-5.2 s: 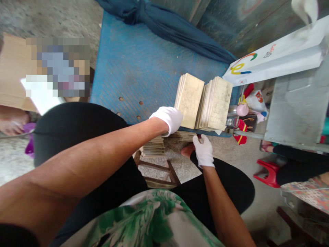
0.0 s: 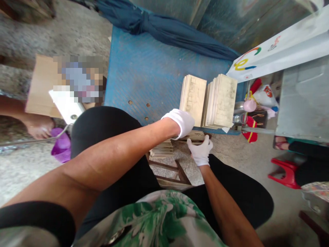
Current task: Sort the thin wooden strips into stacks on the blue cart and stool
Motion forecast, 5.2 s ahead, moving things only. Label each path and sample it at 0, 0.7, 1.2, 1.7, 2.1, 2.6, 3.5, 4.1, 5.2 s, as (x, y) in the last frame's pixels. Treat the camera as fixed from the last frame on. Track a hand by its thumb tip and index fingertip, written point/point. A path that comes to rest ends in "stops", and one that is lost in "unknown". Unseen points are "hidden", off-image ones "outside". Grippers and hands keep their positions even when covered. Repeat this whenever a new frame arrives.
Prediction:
thin wooden board: (195, 100) (195, 100) (195, 100) (198, 99) (194, 97) (206, 96) (233, 136) (201, 151) (191, 141)
left hand: (182, 131)/(184, 129) (179, 127)/(180, 126) (182, 123)/(180, 122) (186, 120)/(183, 121) (186, 112)/(180, 113) (194, 118)/(185, 121) (199, 142)/(195, 142) (182, 141)/(184, 138) (181, 136)/(183, 135)
right hand: (190, 140)/(208, 136) (203, 130)/(206, 129) (198, 126)/(200, 125) (194, 125)/(193, 127) (183, 128)/(187, 125) (210, 105)/(210, 103) (269, 130)/(259, 124) (214, 148)/(232, 148) (185, 139)/(206, 137)

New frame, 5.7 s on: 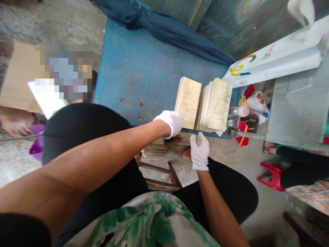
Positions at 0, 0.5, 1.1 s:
right hand: (192, 137)/(199, 133) (190, 130)/(193, 127) (186, 127)/(186, 126)

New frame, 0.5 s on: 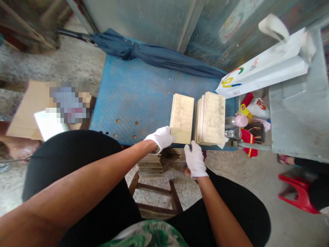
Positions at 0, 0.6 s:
right hand: (188, 145)/(191, 141) (182, 143)/(183, 141)

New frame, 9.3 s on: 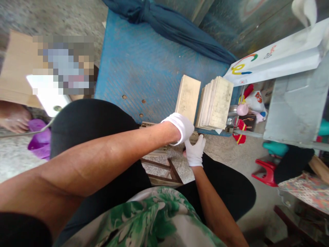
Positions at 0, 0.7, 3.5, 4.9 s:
left hand: (183, 138)/(183, 137) (172, 142)/(169, 137) unknown
right hand: (186, 138)/(199, 135) (184, 154)/(189, 149) (181, 160)/(184, 153) (173, 149)/(172, 146)

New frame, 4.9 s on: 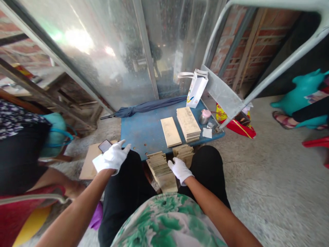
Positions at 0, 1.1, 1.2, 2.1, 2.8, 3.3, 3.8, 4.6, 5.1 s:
thin wooden board: (171, 131) (171, 131) (171, 131) (171, 131) (172, 138) (178, 158) (167, 154) (181, 168) (185, 169)
right hand: (169, 161)/(171, 161) (164, 139)/(178, 130) (163, 138)/(177, 129) (162, 134)/(174, 123) (162, 138)/(175, 128) (169, 163)/(184, 147) (164, 170)/(178, 148) (188, 168)/(185, 163) (193, 166)/(193, 166)

